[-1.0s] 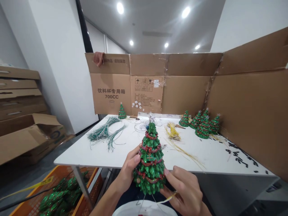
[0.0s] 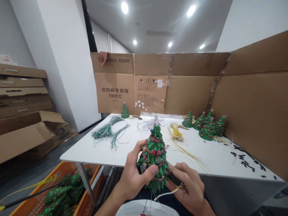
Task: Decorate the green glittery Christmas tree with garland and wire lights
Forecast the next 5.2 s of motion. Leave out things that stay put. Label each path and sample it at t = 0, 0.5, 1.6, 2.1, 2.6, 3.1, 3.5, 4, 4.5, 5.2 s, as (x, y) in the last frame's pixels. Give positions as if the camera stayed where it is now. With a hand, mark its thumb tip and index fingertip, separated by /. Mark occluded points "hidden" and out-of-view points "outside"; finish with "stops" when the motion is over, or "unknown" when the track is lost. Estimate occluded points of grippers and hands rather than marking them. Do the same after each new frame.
green glittery Christmas tree with red garland: (154, 162) (153, 163) (152, 158) (152, 157) (155, 159) (157, 161) (159, 161) (160, 162) (160, 161) (169, 171)
yellow wire light strand: (174, 191) (176, 200) (213, 161) (206, 161) (217, 168) (219, 177) (216, 181) (212, 187) (211, 183) (204, 195)
left hand: (154, 165)/(149, 143) (148, 165)/(150, 143) (158, 161)/(152, 144) (160, 160)/(154, 146) (162, 162)/(156, 148) (165, 165)/(159, 149) (168, 167)/(162, 150) (169, 167)/(163, 150) (164, 159)/(156, 145) (162, 161)/(165, 149)
right hand: (170, 177)/(168, 166) (168, 181)/(167, 170) (205, 148)/(188, 152) (197, 150)/(191, 165) (193, 156)/(193, 156) (191, 164)/(190, 165) (183, 162)/(182, 164) (176, 162)/(175, 165) (179, 154)/(180, 156) (188, 167)/(189, 169)

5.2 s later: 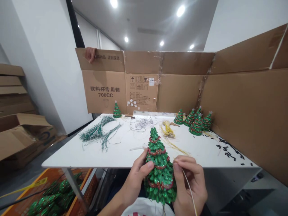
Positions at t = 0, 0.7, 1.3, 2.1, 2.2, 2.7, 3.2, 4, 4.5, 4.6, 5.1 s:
green glittery Christmas tree with red garland: (159, 170) (153, 172) (154, 170) (150, 164) (150, 164) (150, 171) (149, 168) (152, 164) (151, 162) (151, 162) (150, 159)
yellow wire light strand: (190, 190) (187, 186) (186, 181) (185, 187) (185, 188) (201, 180) (199, 183) (185, 192) (190, 186) (191, 185) (194, 184)
left hand: (151, 161)/(155, 149) (156, 167)/(153, 152) (161, 170)/(155, 150) (158, 170)/(152, 151) (158, 170)/(153, 151) (155, 173)/(141, 148) (157, 174)/(149, 152) (161, 177)/(154, 152) (154, 170)/(150, 149) (153, 168)/(149, 149) (147, 165)/(146, 148)
right hand: (176, 165)/(177, 166) (169, 164)/(171, 166) (166, 157)/(168, 156) (162, 167)/(162, 171) (162, 168)/(162, 172) (175, 161)/(177, 164) (172, 165)/(174, 169) (162, 174)/(161, 178) (167, 167)/(168, 173) (168, 167)/(169, 173) (170, 165)/(172, 168)

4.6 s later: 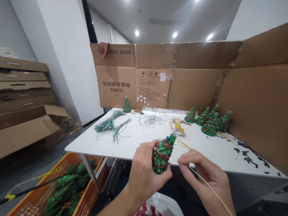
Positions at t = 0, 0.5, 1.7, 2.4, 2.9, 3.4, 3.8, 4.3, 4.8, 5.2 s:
green glittery Christmas tree with red garland: (162, 156) (161, 153) (169, 178) (164, 168) (171, 170) (171, 168) (167, 166) (168, 170) (176, 175) (173, 175)
yellow wire light strand: (208, 185) (211, 184) (209, 193) (201, 193) (208, 195) (206, 198) (206, 196) (207, 191) (218, 199) (211, 199)
left hand: (164, 163)/(160, 144) (158, 159)/(158, 142) (165, 172)/(166, 149) (159, 156)/(158, 142) (165, 151)/(169, 147) (167, 159)/(169, 146) (175, 163)/(169, 148) (172, 166)/(167, 150) (174, 169)/(177, 148) (174, 176)/(167, 145)
right hand: (181, 163)/(184, 169) (184, 161)/(185, 165) (190, 170)/(192, 173) (183, 169)/(186, 173) (189, 168)/(190, 169) (189, 172)/(193, 176) (189, 169)/(193, 173) (187, 162)/(188, 166) (199, 169)/(207, 176) (193, 172)/(199, 179)

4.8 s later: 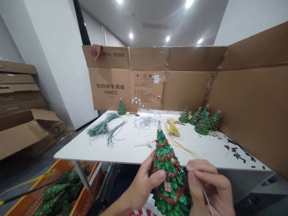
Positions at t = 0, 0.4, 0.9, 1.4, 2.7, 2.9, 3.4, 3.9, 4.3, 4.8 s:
green glittery Christmas tree with red garland: (168, 176) (166, 176) (166, 177) (170, 178) (170, 171) (168, 173) (161, 173) (157, 172) (154, 176) (146, 181)
yellow wire light strand: (206, 196) (200, 196) (207, 187) (212, 193) (207, 191) (203, 194) (204, 190) (212, 176) (199, 159) (205, 157)
left hand: (165, 170)/(170, 149) (167, 177)/(160, 147) (157, 183)/(157, 147) (162, 180)/(161, 151) (163, 165)/(167, 151) (162, 175)/(162, 149) (154, 176)/(153, 151) (145, 173)/(154, 149) (142, 186)/(156, 153) (126, 198)/(160, 177)
right hand: (189, 168)/(195, 175) (184, 172)/(189, 178) (185, 161)/(186, 164) (193, 165)/(197, 171) (187, 162)/(190, 165) (187, 166)/(189, 169) (182, 164)/(184, 167) (182, 148)/(182, 148) (189, 140)/(187, 141) (189, 140)/(188, 138)

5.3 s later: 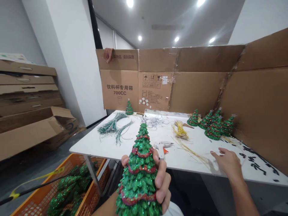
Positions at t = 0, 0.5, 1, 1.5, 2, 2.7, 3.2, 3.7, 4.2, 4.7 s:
green glittery Christmas tree with red garland: (141, 174) (146, 163) (153, 156) (147, 153) (138, 141) (142, 145) (141, 145) (141, 143) stops
white hot glue gun: (162, 147) (162, 147) (165, 148) (162, 150) (168, 142) (156, 145) (154, 144) hidden (146, 149) (146, 153)
left hand: (126, 159)/(153, 161) (135, 158)/(157, 147) (153, 156)/(159, 140) (149, 155)/(153, 137) (144, 139)/(143, 135) (140, 133)/(140, 141) (141, 135)/(142, 138) (147, 145)/(143, 140) stops
right hand: (213, 150)/(217, 149) (206, 149)/(207, 147) (165, 157)/(167, 155) (169, 152)/(170, 150) (178, 147)/(174, 148) (166, 155)/(170, 166) (164, 156)/(162, 153) (164, 160)/(161, 160) (164, 160)/(161, 157) (162, 162)/(158, 154)

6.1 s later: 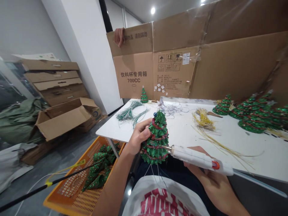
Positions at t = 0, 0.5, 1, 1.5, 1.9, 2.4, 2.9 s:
green glittery Christmas tree with red garland: (156, 139) (152, 138) (152, 133) (154, 134) (154, 132) (155, 128) (155, 129)
white hot glue gun: (200, 160) (198, 160) (193, 159) (187, 163) (187, 158) (185, 153) (186, 152)
left hand: (149, 130)/(162, 127) (150, 137)/(156, 127) (159, 140)/(156, 129) (161, 138)/(157, 131) (161, 138)/(157, 129) (164, 135)/(158, 124) (163, 134)/(157, 127)
right hand: (184, 159)/(182, 160) (183, 160)/(178, 157) (183, 157)/(178, 155) (186, 161)/(180, 161) (180, 158)/(179, 163) (173, 156)/(174, 168) (179, 153)/(178, 154)

